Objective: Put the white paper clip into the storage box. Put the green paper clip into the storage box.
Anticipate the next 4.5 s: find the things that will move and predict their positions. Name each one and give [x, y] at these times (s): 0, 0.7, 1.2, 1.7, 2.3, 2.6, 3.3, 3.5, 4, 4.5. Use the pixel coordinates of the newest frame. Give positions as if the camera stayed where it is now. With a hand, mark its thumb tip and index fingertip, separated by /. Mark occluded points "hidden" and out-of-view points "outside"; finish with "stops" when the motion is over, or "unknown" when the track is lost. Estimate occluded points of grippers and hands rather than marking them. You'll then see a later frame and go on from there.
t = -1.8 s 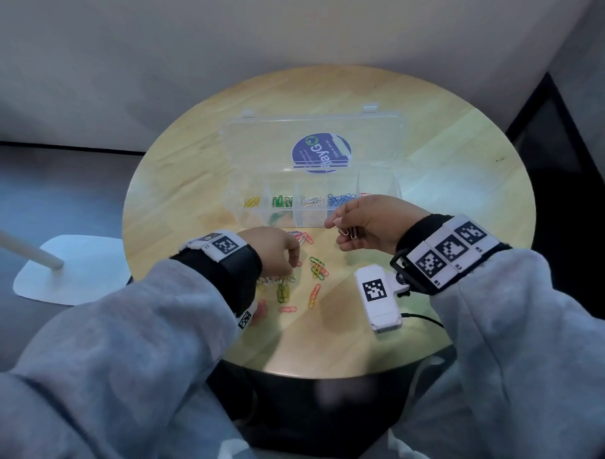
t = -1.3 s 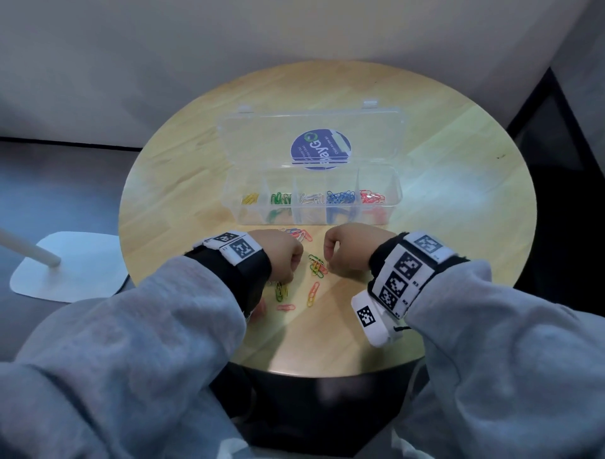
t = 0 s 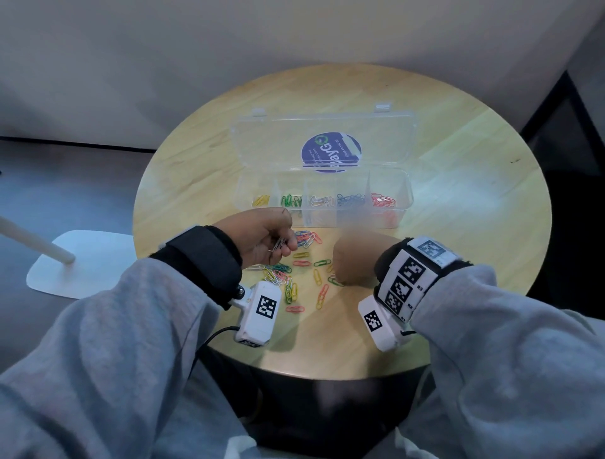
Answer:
bunch of white paper clips: hidden [351, 240] [346, 237] [348, 233] [352, 202] [349, 191] hidden hidden hidden hidden
bunch of white paper clips: [278, 245] hidden hidden hidden [286, 202] [304, 180] hidden hidden hidden hidden
left hand: [283, 234]/[283, 229] [291, 265]/[289, 264] [294, 286]/[289, 281] [297, 271]/[291, 269] [296, 179]/[300, 182] [304, 144]/[314, 160] [318, 158]/[323, 165] [311, 211]/[320, 209] [324, 256]/[328, 250] [312, 251]/[315, 252]
right hand: [343, 273]/[339, 273] [332, 239]/[321, 234] [334, 230]/[329, 231] [334, 222]/[332, 226] [352, 186]/[339, 188] [360, 198]/[337, 178] [337, 197]/[320, 179] [343, 219]/[341, 220] [341, 284]/[328, 279] [356, 274]/[335, 280]

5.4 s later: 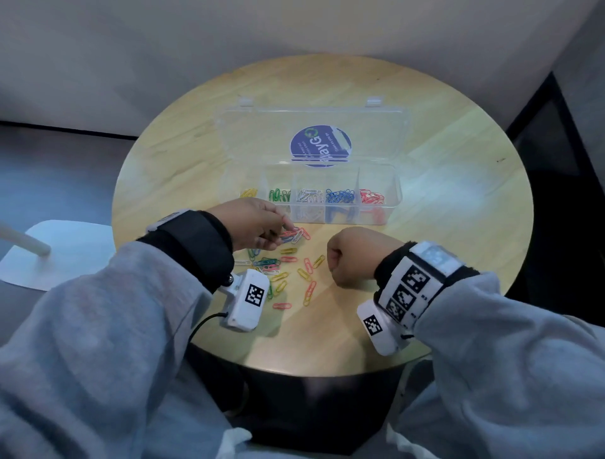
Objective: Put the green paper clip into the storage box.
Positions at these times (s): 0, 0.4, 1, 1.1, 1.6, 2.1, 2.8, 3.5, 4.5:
left hand: [278, 228]/[288, 231] [256, 219]/[256, 226] [272, 289]/[277, 283] [272, 287]/[276, 283] [243, 238]/[235, 230] [212, 202]/[205, 211] [219, 223]/[213, 232] [221, 239]/[212, 235] [247, 240]/[247, 241]
right hand: [341, 267]/[334, 271] [327, 217]/[320, 207] [298, 255]/[283, 252] [298, 251]/[284, 246] [288, 242]/[281, 237] [280, 252]/[275, 245] [243, 243]/[238, 236] [251, 247]/[249, 249] [304, 240]/[301, 234]

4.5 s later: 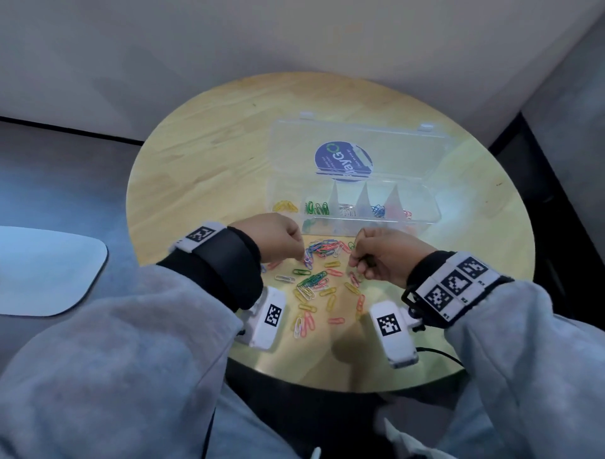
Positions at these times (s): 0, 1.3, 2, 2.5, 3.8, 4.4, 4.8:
left hand: [302, 253]/[298, 254] [305, 248]/[296, 245] [297, 228]/[292, 218] [300, 234]/[293, 227] [298, 275]/[301, 274] [293, 235]/[294, 229] [289, 216]/[306, 218]
right hand: [355, 254]/[361, 249] [327, 259]/[322, 255] [328, 261]/[321, 254] [314, 270]/[322, 268] [335, 277]/[333, 274] [322, 276]/[322, 278] [344, 257]/[348, 252]

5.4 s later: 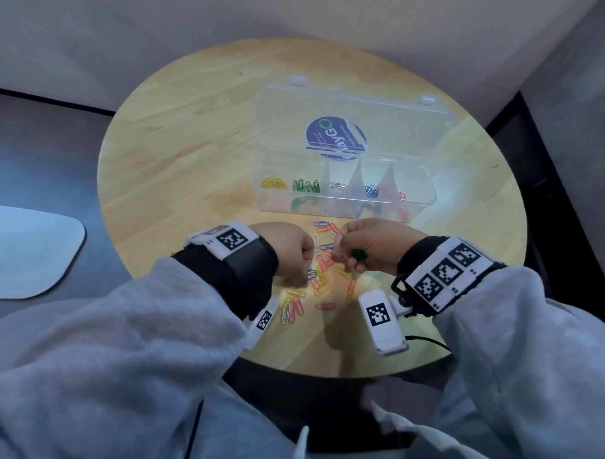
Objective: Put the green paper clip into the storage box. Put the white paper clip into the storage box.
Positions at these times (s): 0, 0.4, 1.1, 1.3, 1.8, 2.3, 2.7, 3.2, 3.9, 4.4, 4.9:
bunch of green paper clips: hidden hidden [255, 191] [255, 187] [236, 164] [267, 176] hidden hidden hidden hidden hidden
bunch of green paper clips: [357, 255] hidden hidden hidden [364, 225] [358, 207] [338, 168] hidden hidden hidden hidden
left hand: [306, 280]/[305, 269] [295, 267]/[292, 264] [265, 188]/[262, 184] [270, 186]/[259, 179] [232, 158]/[257, 150] [251, 193]/[282, 162] [297, 177]/[310, 155] [317, 154]/[323, 153] [289, 239]/[283, 234] [275, 239]/[281, 237] [280, 201]/[284, 203]
right hand: [337, 251]/[338, 247] [326, 267]/[321, 265] [311, 275]/[317, 274] [318, 262]/[323, 263] [346, 221]/[334, 209] [351, 197]/[336, 190] [343, 168]/[326, 153] [339, 171]/[324, 158] [342, 240]/[336, 229] [339, 249]/[339, 246] [350, 225]/[342, 221]

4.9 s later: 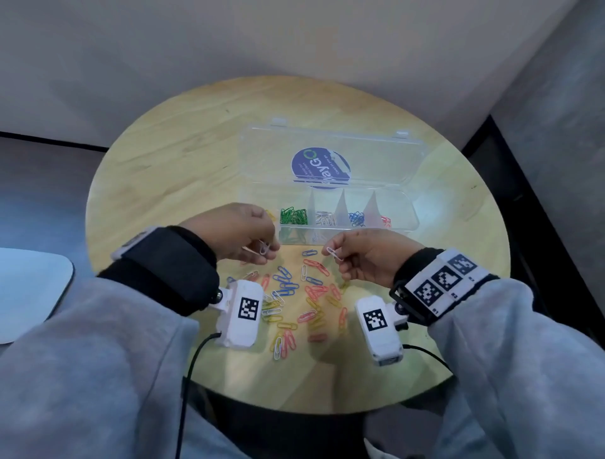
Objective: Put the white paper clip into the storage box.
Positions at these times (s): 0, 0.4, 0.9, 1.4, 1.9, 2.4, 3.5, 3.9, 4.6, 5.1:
small bunch of white paper clips: [263, 249] hidden hidden hidden [241, 278] [260, 269] hidden hidden hidden [239, 262]
small bunch of white paper clips: [333, 253] hidden hidden hidden [329, 283] hidden [314, 282] [330, 284] hidden hidden
left hand: [267, 236]/[270, 239] [250, 226]/[254, 226] [247, 277]/[254, 277] [256, 283]/[245, 286] [258, 274]/[262, 268] [274, 263]/[282, 269] [261, 296]/[268, 289] [256, 291]/[265, 287] [262, 285]/[255, 284] [254, 261]/[260, 249]
right hand: [337, 255]/[328, 251] [320, 253]/[323, 250] [313, 271]/[298, 267] [317, 280]/[319, 281] [329, 282]/[316, 285] [318, 311]/[304, 308] [323, 287]/[313, 280] [315, 271]/[313, 276] [294, 293]/[293, 291] [283, 292]/[286, 293]

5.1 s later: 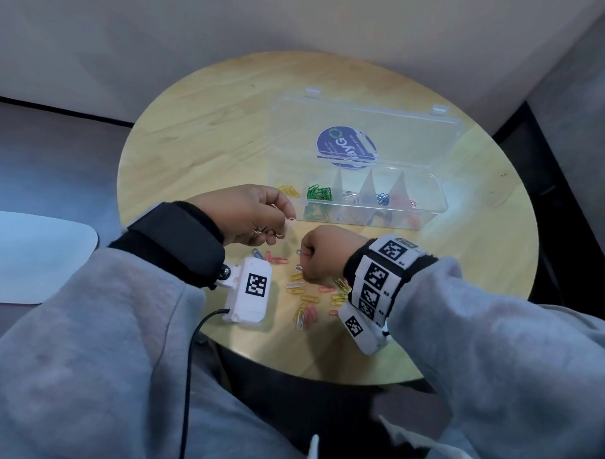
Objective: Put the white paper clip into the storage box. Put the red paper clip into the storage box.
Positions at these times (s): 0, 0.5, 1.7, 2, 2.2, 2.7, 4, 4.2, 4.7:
small bunch of white paper clips: [268, 232] [284, 222] hidden hidden hidden hidden [272, 192] [304, 181] [354, 176]
small bunch of white paper clips: hidden hidden hidden hidden hidden [374, 246] [357, 228] [369, 204] hidden
left hand: [282, 233]/[290, 221] [289, 215]/[303, 216] [286, 247]/[296, 255] [288, 261]/[293, 261] [297, 274]/[299, 271] [295, 285]/[298, 282] [259, 201]/[282, 174] [291, 192]/[310, 163] [347, 174]/[365, 154]
right hand: [307, 267]/[311, 267] [322, 270]/[321, 270] [321, 312]/[307, 312] [304, 323]/[307, 312] [319, 300]/[318, 298] [358, 239]/[366, 239] [361, 239]/[338, 218] [369, 214]/[352, 194] [383, 194]/[368, 172]

